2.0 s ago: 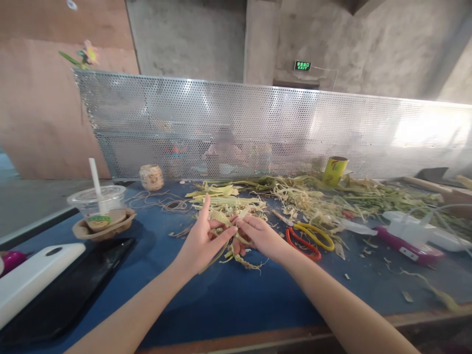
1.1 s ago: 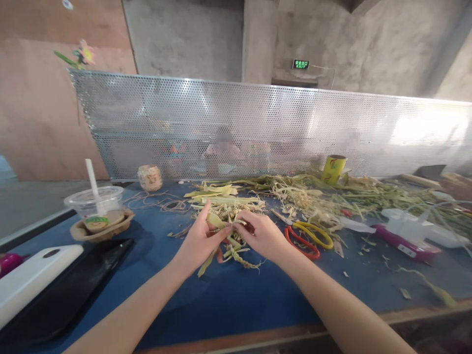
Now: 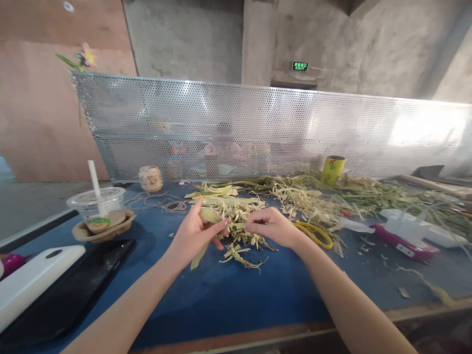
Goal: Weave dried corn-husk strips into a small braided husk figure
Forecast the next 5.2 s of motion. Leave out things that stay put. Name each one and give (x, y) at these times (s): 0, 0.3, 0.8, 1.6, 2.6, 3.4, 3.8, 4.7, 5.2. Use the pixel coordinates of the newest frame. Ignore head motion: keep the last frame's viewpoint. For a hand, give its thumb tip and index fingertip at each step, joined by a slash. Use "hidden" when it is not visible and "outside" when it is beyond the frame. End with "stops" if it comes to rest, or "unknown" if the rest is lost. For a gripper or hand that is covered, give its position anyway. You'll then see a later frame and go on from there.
right hand: (243, 227)/(255, 238) (239, 225)/(237, 221) (232, 226)/(229, 232) (231, 232)/(233, 225) (229, 231)/(229, 233) (232, 224)/(233, 225) (235, 217)/(240, 214) (234, 221)/(234, 219) (229, 228)/(233, 223)

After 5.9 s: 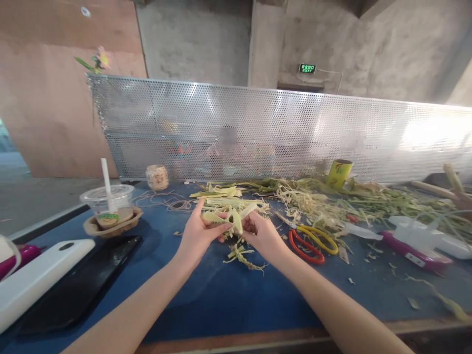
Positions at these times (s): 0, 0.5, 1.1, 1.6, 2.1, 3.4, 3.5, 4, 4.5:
pale green corn-husk braid: (235, 221) (228, 221) (236, 221) (228, 222) (232, 225) (234, 228) stops
left hand: (233, 225)/(200, 199) (228, 221)/(197, 201) (234, 225)/(205, 197) (233, 224)/(210, 200) (240, 234)/(213, 203) (233, 227)/(208, 198) (233, 230)/(208, 198) (241, 237)/(211, 198) (235, 225)/(211, 199)
right hand: (237, 232)/(242, 230) (236, 238)/(232, 240) (238, 225)/(240, 239) (235, 238)/(229, 237) (234, 239)/(230, 243) (242, 229)/(244, 231) (239, 231)/(244, 235) (247, 218)/(239, 235) (241, 223)/(242, 225)

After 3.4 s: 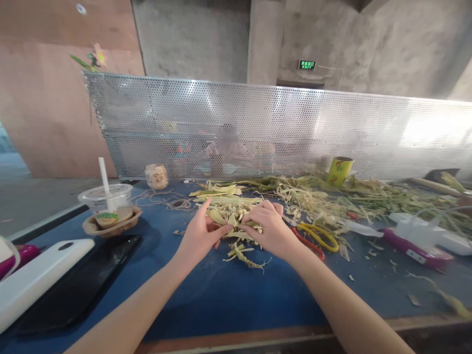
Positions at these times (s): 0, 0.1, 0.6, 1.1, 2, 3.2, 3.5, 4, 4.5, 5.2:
pale green corn-husk braid: (234, 226) (234, 228) (236, 231) (235, 230) (241, 233) (236, 232) (236, 229) (238, 230) (237, 230) (238, 226)
left hand: (232, 226)/(208, 197) (233, 228)/(207, 196) (241, 235)/(210, 196) (234, 223)/(210, 198) (243, 233)/(217, 203) (237, 226)/(218, 211) (232, 223)/(219, 210) (239, 232)/(215, 203) (240, 232)/(210, 195) (236, 226)/(203, 193)
right hand: (241, 228)/(244, 230) (239, 230)/(243, 233) (246, 216)/(239, 234) (241, 221)/(242, 223) (243, 222)/(238, 214) (244, 229)/(243, 232) (239, 227)/(241, 229) (240, 228)/(243, 225) (243, 230)/(240, 225) (234, 227)/(234, 215)

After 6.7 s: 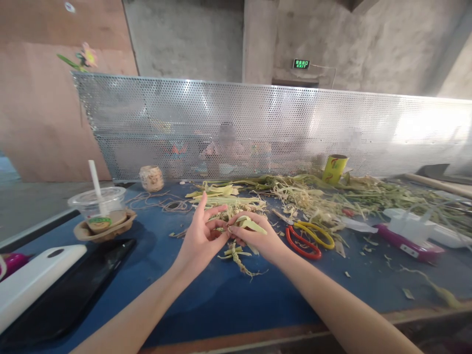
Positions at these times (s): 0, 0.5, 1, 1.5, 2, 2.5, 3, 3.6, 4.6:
left hand: (234, 228)/(203, 191) (233, 227)/(202, 184) (231, 225)/(199, 190) (232, 225)/(203, 191) (236, 231)/(204, 195) (231, 222)/(199, 196) (237, 229)/(211, 199) (229, 221)/(198, 191) (229, 222)/(185, 192)
right hand: (229, 227)/(230, 226) (234, 223)/(235, 224) (239, 216)/(245, 213) (236, 219)/(241, 215) (238, 214)/(239, 216) (233, 224)/(224, 228) (235, 222)/(228, 220) (235, 228)/(239, 241) (228, 237)/(233, 219)

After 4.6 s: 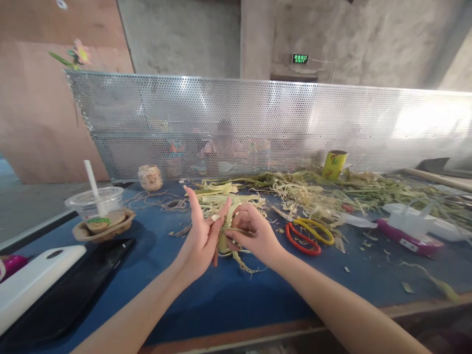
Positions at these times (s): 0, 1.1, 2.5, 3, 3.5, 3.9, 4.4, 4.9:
pale green corn-husk braid: (226, 226) (228, 223) (232, 221) (236, 218) (236, 220) (232, 218) (227, 223) (228, 226)
left hand: (228, 220)/(183, 190) (223, 218)/(192, 182) (229, 225)/(212, 187) (225, 219)/(179, 192) (233, 230)/(205, 199) (232, 221)/(197, 190) (232, 224)/(197, 189) (232, 226)/(201, 197)
right hand: (227, 235)/(232, 217) (226, 226)/(236, 227) (229, 222)/(238, 227) (242, 206)/(241, 217) (236, 214)/(245, 216) (235, 215)/(232, 210) (231, 229)/(233, 214) (235, 223)/(230, 221)

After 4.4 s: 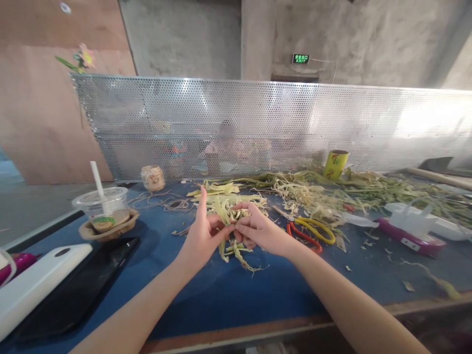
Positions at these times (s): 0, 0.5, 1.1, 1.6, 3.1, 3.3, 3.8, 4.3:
pale green corn-husk braid: (229, 222) (229, 225) (228, 223) (236, 223) (228, 218) (221, 215) (224, 218) (228, 223)
left hand: (234, 223)/(200, 189) (234, 225)/(203, 196) (239, 224)/(206, 192) (242, 228)/(216, 201) (234, 223)/(193, 188) (228, 217)/(186, 190) (233, 227)/(192, 192) (238, 234)/(196, 193)
right hand: (232, 228)/(234, 214) (237, 222)/(232, 220) (232, 217)/(235, 219) (237, 215)/(241, 217) (235, 218)/(251, 218) (239, 222)/(239, 221) (230, 230)/(223, 224) (233, 224)/(232, 211)

